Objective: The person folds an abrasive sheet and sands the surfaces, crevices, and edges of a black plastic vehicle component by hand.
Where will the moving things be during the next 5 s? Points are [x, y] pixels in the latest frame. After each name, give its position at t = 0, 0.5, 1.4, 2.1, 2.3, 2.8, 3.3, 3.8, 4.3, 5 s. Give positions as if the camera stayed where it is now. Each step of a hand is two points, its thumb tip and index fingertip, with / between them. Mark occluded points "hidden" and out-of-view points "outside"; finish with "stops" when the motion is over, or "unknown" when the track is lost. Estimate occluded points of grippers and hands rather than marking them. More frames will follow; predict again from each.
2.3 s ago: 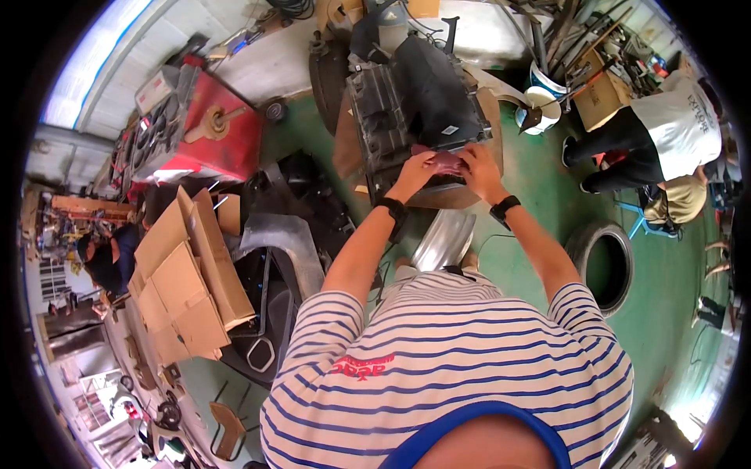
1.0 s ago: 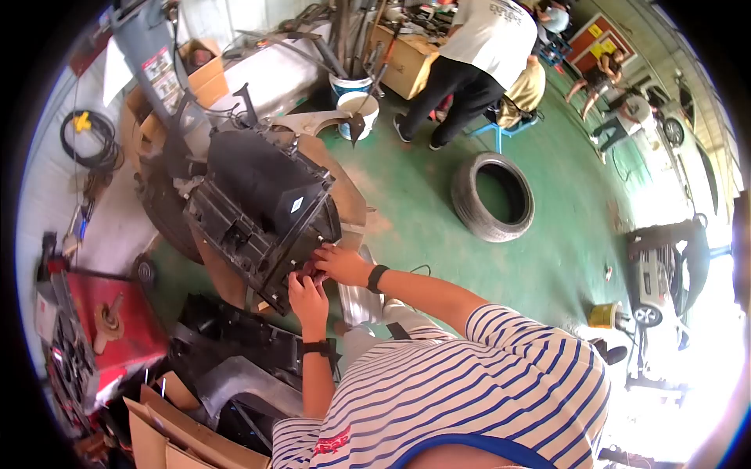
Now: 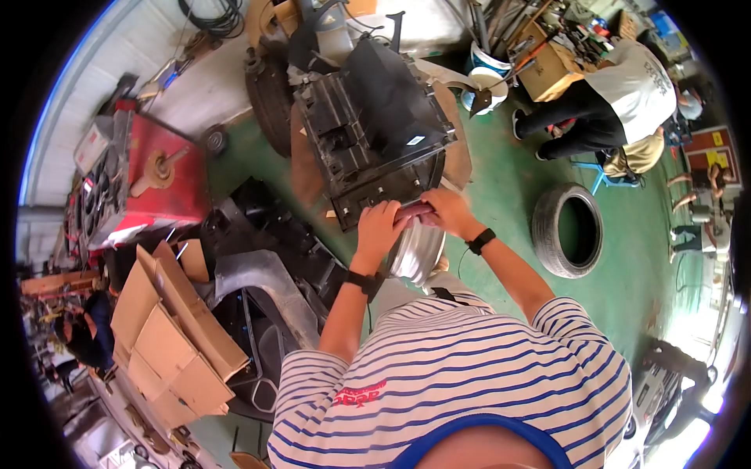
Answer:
maroon abrasive sheet: [413, 211] [398, 104] [406, 103] [421, 205] [415, 209] [432, 203] [423, 175] [387, 193] [392, 192] [401, 195]
left hand: [406, 219]/[397, 209] [390, 112]/[375, 95] [393, 111]/[381, 107] [414, 207]/[412, 198] [405, 230]/[404, 223] [416, 208]/[413, 199] [400, 190]/[397, 174] [386, 220]/[377, 208] [393, 210]/[379, 190] [397, 218]/[390, 199]
right hand: [426, 213]/[422, 203] [414, 97]/[408, 80] [420, 108]/[413, 96] [434, 200]/[417, 190] [432, 206]/[431, 204] [440, 199]/[439, 191] [435, 177]/[428, 162] [402, 213]/[400, 200] [398, 206]/[384, 197] [417, 215]/[401, 202]

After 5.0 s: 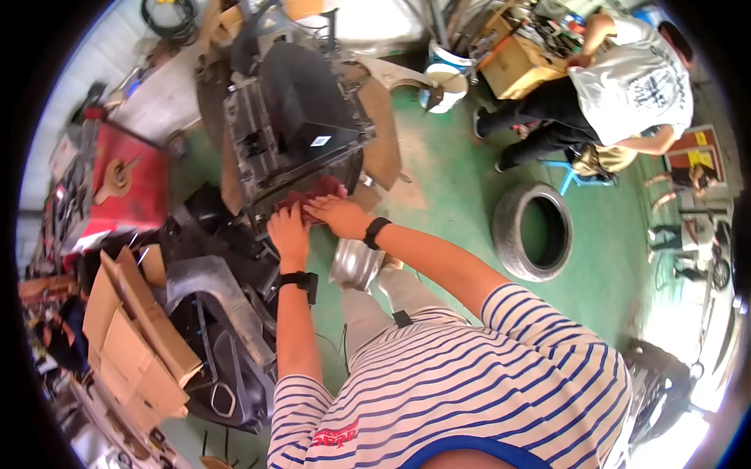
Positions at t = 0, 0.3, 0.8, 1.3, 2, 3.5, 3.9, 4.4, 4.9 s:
maroon abrasive sheet: [310, 199] [310, 200] [311, 197] [314, 198] [316, 199] [287, 103] [285, 106] [285, 111] [293, 115]
left hand: [309, 223]/[300, 204] [304, 220]/[296, 203] [305, 217]/[298, 205] [301, 218]/[299, 205] [309, 215]/[305, 200] [298, 129]/[292, 105] [291, 135]/[287, 110] [300, 137]/[289, 115] [305, 147]/[298, 119]
right hand: [326, 220]/[308, 206] [323, 222]/[304, 206] [320, 220]/[303, 206] [320, 218]/[302, 203] [327, 214]/[313, 200] [311, 120]/[307, 95] [308, 128]/[303, 101] [292, 107]/[294, 86] [305, 116]/[299, 101]

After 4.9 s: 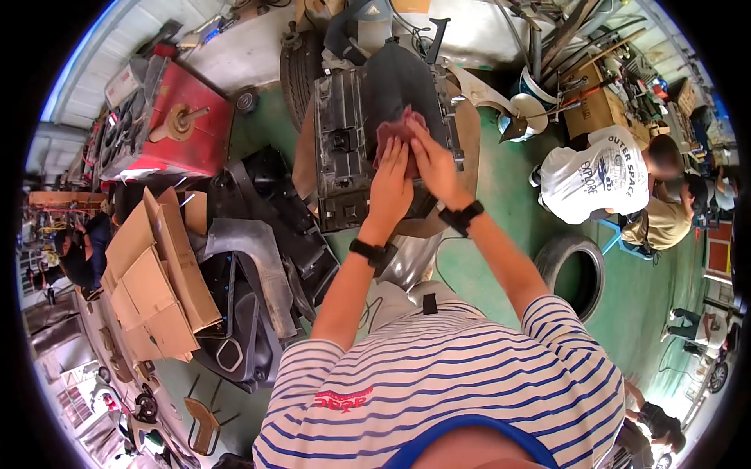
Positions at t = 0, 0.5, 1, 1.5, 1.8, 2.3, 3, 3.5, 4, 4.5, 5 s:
maroon abrasive sheet: [400, 137] [398, 103] [392, 98] [400, 128] [398, 91] [394, 67] [394, 157] [349, 215] [364, 218] [370, 217] [403, 128]
left hand: [403, 172]/[404, 142] [406, 132]/[399, 102] [401, 120]/[391, 93] [407, 161]/[404, 131] [407, 115]/[405, 108] [387, 87]/[388, 61] [374, 190]/[378, 162] [353, 241]/[354, 225] [352, 231]/[351, 221] [359, 228]/[356, 216] [403, 153]/[399, 122]
right hand: [414, 143]/[410, 125] [406, 123]/[398, 107] [403, 109]/[396, 94] [420, 153]/[425, 132] [415, 117]/[413, 98] [411, 93]/[406, 82] [414, 179]/[416, 162] [370, 226]/[368, 216] [372, 228]/[371, 219] [381, 226]/[380, 212] [421, 150]/[417, 127]

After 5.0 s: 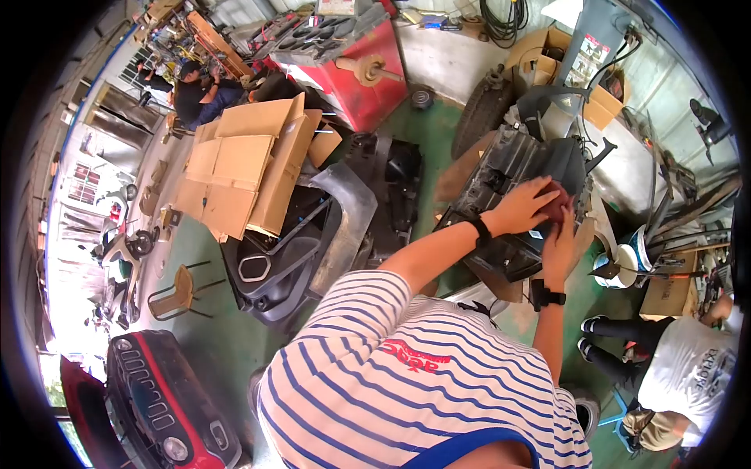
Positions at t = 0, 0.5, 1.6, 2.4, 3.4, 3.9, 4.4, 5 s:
maroon abrasive sheet: [555, 200] [564, 181] [558, 188] [550, 207] [544, 211] [556, 188] [555, 191] [556, 194]
left hand: [544, 218]/[556, 195] [556, 198]/[560, 192] [550, 202]/[551, 187] [530, 222]/[536, 203] [522, 218]/[534, 203] [548, 191]/[555, 176] [539, 197]/[542, 183] [542, 197]/[543, 182]
right hand: [556, 224]/[564, 207] [562, 191]/[568, 177] [558, 200]/[564, 187] [545, 229]/[561, 208] [539, 227]/[558, 210] [552, 194]/[566, 185] [550, 205]/[565, 193] [552, 208]/[565, 198]

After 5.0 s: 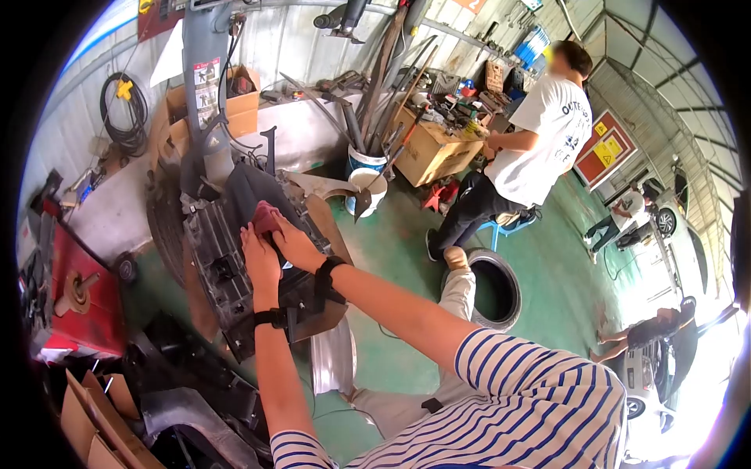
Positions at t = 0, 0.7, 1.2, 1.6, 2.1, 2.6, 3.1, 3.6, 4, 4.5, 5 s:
maroon abrasive sheet: [265, 219] [273, 219] [273, 219] [275, 222] [261, 231] [271, 232] [265, 231] [282, 266] [273, 310] [227, 253] [258, 334]
left hand: [259, 235]/[249, 224] [266, 227]/[257, 216] [268, 226]/[258, 215] [269, 224]/[257, 212] [249, 224]/[239, 213] [258, 233]/[251, 221] [258, 241]/[249, 231] [271, 284]/[259, 265] [265, 315]/[264, 309] [233, 274]/[231, 269] [245, 344]/[244, 336]
right hand: [274, 231]/[274, 212] [278, 233]/[277, 222] [280, 241]/[278, 232] [281, 245]/[273, 229] [255, 227]/[253, 208] [282, 236]/[280, 224] [271, 220]/[270, 206] [296, 280]/[291, 260] [282, 317]/[286, 312] [237, 268]/[234, 258] [273, 352]/[272, 332]

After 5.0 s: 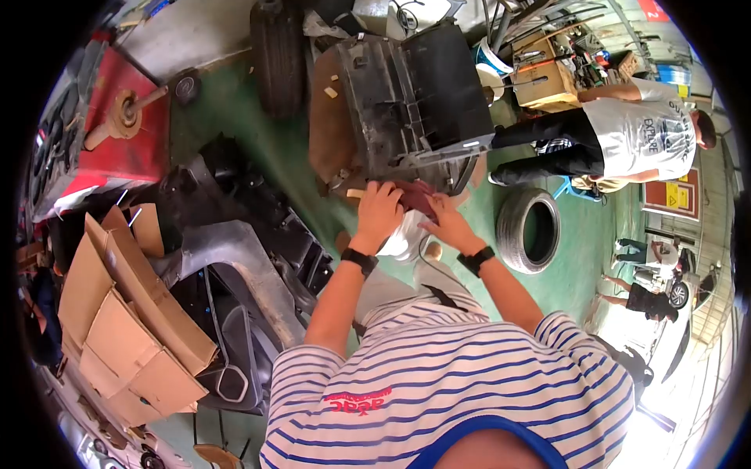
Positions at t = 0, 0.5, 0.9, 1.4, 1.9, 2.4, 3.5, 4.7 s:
maroon abrasive sheet: [415, 197] [409, 208] [421, 213] [428, 171] [420, 178] [409, 201] [434, 199] [476, 205]
left hand: [398, 203]/[400, 195] [405, 223]/[404, 213] [403, 222]/[406, 212] [421, 186]/[424, 174] [421, 206]/[419, 201] [421, 214]/[416, 203] [419, 212]/[424, 192] [465, 210]/[471, 202]
right hand: [424, 220]/[427, 200] [423, 219]/[421, 199] [436, 221]/[426, 210] [452, 170]/[442, 158] [437, 183]/[417, 170] [423, 207]/[420, 195] [442, 206]/[434, 193] [486, 202]/[481, 186]

